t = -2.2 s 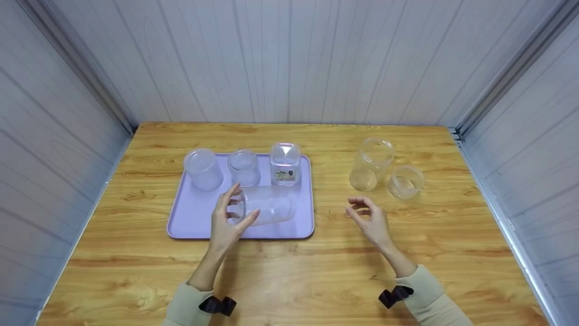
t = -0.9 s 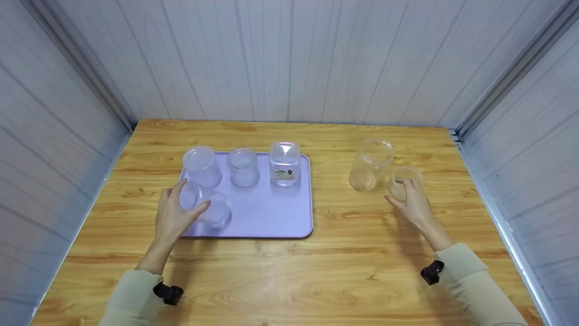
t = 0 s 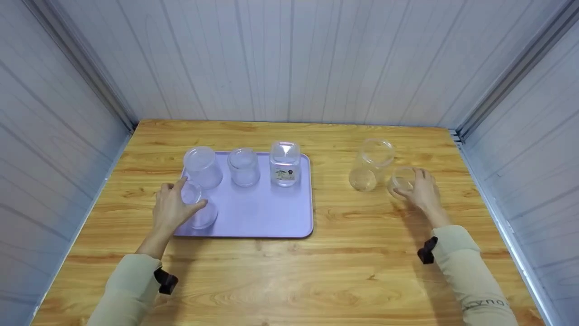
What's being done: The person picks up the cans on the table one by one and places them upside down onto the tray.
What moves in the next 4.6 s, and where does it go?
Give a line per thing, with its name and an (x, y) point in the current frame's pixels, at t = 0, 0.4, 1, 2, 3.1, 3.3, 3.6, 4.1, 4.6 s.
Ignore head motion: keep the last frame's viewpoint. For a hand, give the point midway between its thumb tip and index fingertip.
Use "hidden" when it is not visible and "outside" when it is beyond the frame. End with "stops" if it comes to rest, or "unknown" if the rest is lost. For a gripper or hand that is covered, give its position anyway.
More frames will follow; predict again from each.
short clear round plastic jar: (405, 182) (405, 182) (405, 182) (406, 183) (390, 193) (384, 194) (375, 194) (361, 195) (354, 196)
left hand: (193, 187) (194, 187) (193, 187) (194, 177) (222, 175) (226, 177) (235, 181) (248, 183) (264, 182)
right hand: (402, 177) (402, 173) (401, 172) (403, 174) (388, 184) (383, 184) (374, 185) (365, 186) (357, 187)

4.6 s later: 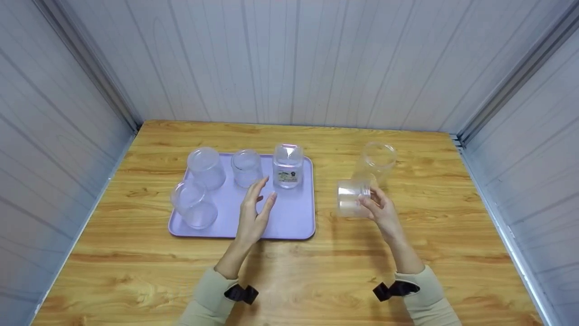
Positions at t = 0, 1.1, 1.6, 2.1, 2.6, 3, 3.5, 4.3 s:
short clear round plastic jar: (356, 198) (334, 206) (325, 210) (320, 211) (315, 213) (300, 214) (278, 209) (260, 207)
left hand: (268, 184) (306, 199) (315, 206) (317, 205) (313, 205) (299, 204) (281, 201) (266, 200)
right hand: (360, 190) (339, 197) (330, 201) (326, 203) (331, 199) (338, 195) (352, 178) (371, 156)

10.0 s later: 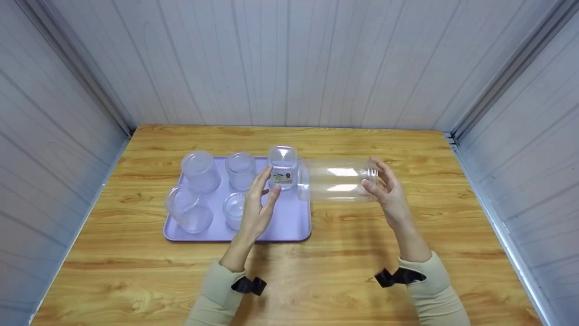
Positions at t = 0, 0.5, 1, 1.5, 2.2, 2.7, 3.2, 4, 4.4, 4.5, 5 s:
tall clear round plastic jar: (337, 180) (332, 189) (324, 195) (323, 197) (317, 196) (298, 194) (289, 197) (284, 203) stops
left hand: (271, 175) (283, 180) (288, 186) (290, 188) (286, 185) (282, 178) (285, 181) (292, 186) stops
right hand: (365, 168) (358, 176) (348, 181) (346, 182) (344, 183) (347, 186) (347, 190) (351, 195) (357, 191) (358, 189) (365, 183)

